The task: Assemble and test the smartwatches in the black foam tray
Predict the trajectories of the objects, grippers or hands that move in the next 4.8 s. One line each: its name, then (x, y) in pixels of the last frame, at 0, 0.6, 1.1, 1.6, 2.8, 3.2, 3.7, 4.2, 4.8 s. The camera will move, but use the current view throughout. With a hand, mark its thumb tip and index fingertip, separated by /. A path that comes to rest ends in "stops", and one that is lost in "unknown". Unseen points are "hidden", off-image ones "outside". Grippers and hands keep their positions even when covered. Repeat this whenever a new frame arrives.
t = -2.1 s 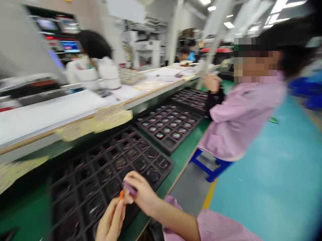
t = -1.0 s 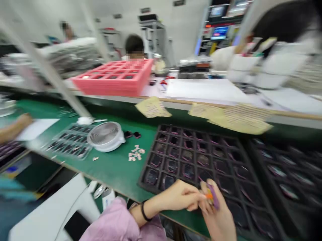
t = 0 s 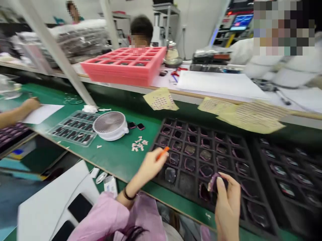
orange stylus: (162, 153) (143, 139) (170, 161) (185, 171) (176, 173) (148, 151) (138, 147) (153, 155) (171, 162)
purple smartwatch: (213, 181) hidden hidden hidden hidden hidden (187, 181) (187, 181) hidden
purple smartwatch: (171, 175) (171, 175) (180, 168) (188, 170) (187, 174) (182, 173) hidden hidden hidden
purple smartwatch: (156, 167) (156, 167) (156, 167) (156, 167) (156, 167) (156, 167) (156, 167) (162, 159) (176, 162)
left hand: (168, 154)/(164, 162) (146, 141)/(145, 143) (168, 162)/(169, 171) (183, 171)/(180, 184) (185, 177)/(178, 181) (152, 152)/(150, 156) (142, 147)/(141, 147) (153, 156)/(154, 164) (170, 163)/(169, 175)
right hand: (214, 181)/(215, 174) (177, 174)/(178, 173) (179, 163)/(178, 159) (188, 161)/(187, 164) (183, 168)/(184, 165) (178, 169)/(178, 166) (156, 167)/(160, 165) (161, 158)/(160, 153) (174, 153)/(174, 156)

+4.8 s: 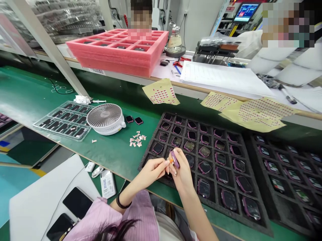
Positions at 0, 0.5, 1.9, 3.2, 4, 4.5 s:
orange stylus: (171, 161) (170, 162) (130, 142) (121, 146) (140, 146) (147, 145)
purple smartwatch: (175, 159) (173, 161) (150, 168) hidden hidden hidden
black foam tray of unlit watches: (205, 161) (205, 161) (205, 161) (212, 119) (225, 116) (225, 116)
black foam tray of lit watches: (289, 175) (289, 175) (289, 175) (289, 175) outside outside
left hand: (170, 161)/(168, 174) (170, 163)/(167, 175) (132, 143)/(130, 144) (126, 144)/(125, 144) (145, 145)/(142, 146) (152, 146)/(149, 144)
right hand: (174, 151)/(174, 154) (172, 153)/(172, 156) (149, 170)/(150, 162) (196, 124)/(197, 115) (262, 166)/(266, 165) (247, 203)/(246, 203)

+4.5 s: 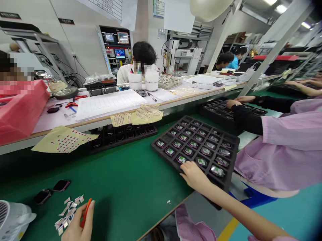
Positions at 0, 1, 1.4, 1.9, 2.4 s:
orange stylus: (87, 212) (109, 203) (110, 198) (99, 187) (99, 187)
black foam tray of lit watches: (196, 149) (162, 181) (157, 177) (147, 171) (146, 170)
purple smartwatch with green screen: (160, 143) (117, 160) (115, 155) (110, 149) (109, 148)
purple smartwatch with green screen: (173, 133) (140, 147) (137, 145) (133, 141) (131, 140)
left hand: (93, 207)/(91, 207) (113, 200)/(110, 190) (110, 198)/(107, 189) (101, 186)/(98, 182) (100, 187)/(98, 183)
right hand: (183, 172)/(182, 173) (205, 157)/(203, 157) (200, 157)/(196, 154) (186, 151)/(181, 146) (170, 134)/(167, 134)

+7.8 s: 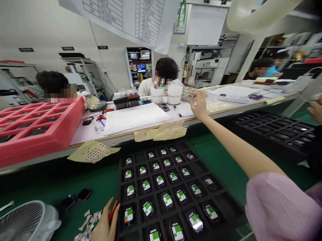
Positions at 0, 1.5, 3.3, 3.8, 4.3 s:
orange stylus: (113, 212) (69, 240) hidden (154, 184) (159, 162)
purple smartwatch with green screen: (129, 161) (128, 162) (134, 180) (134, 180) (134, 175)
purple smartwatch with green screen: (151, 155) (150, 157) (152, 172) (153, 177) (153, 169)
left hand: (114, 208)/(113, 200) (133, 162)/(127, 158) unknown
right hand: (192, 99)/(188, 94) (148, 152)/(147, 153) (155, 171)/(150, 166) (142, 201)/(141, 202) (152, 174)/(152, 164)

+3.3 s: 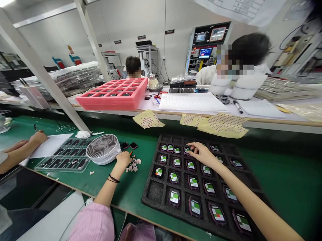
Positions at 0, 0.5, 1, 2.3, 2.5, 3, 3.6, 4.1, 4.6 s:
orange stylus: hidden (188, 157) (195, 149) (203, 143) (202, 143) (201, 143) (201, 144) (201, 144) (208, 148)
purple smartwatch with green screen: (171, 149) (171, 149) (170, 147) (183, 142) (185, 142) (187, 147) stops
purple smartwatch with green screen: (188, 150) (190, 150) (189, 150) (202, 147) stops
right hand: (189, 152)/(186, 146) (174, 162)/(173, 163) (185, 154)/(188, 147) (198, 152)/(201, 144) stops

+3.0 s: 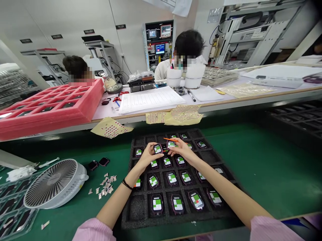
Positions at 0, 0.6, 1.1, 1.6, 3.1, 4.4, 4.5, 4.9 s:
orange stylus: (170, 139) (171, 140) (171, 140) (177, 142) (173, 148) (170, 152) (171, 152) (169, 149)
purple smartwatch with green screen: (157, 149) (157, 148) (156, 147) (158, 148) (164, 153) (158, 154) (159, 153) (160, 153)
purple smartwatch with green screen: (171, 145) (171, 145) (171, 145) (171, 146) (170, 155) (163, 154) (164, 153) (167, 151)
left hand: (164, 155)/(158, 145) (164, 156)/(158, 146) (162, 151)/(157, 143) (163, 153)/(158, 143) (166, 160)/(165, 147) (161, 148)/(164, 150) (161, 148)/(164, 150) (164, 149)/(162, 148)
right hand: (169, 148)/(170, 140) (169, 148)/(170, 140) (169, 148)/(170, 141) (169, 149)/(170, 141) (165, 160)/(171, 155) (167, 159)/(167, 158) (167, 159)/(167, 158) (166, 157)/(163, 151)

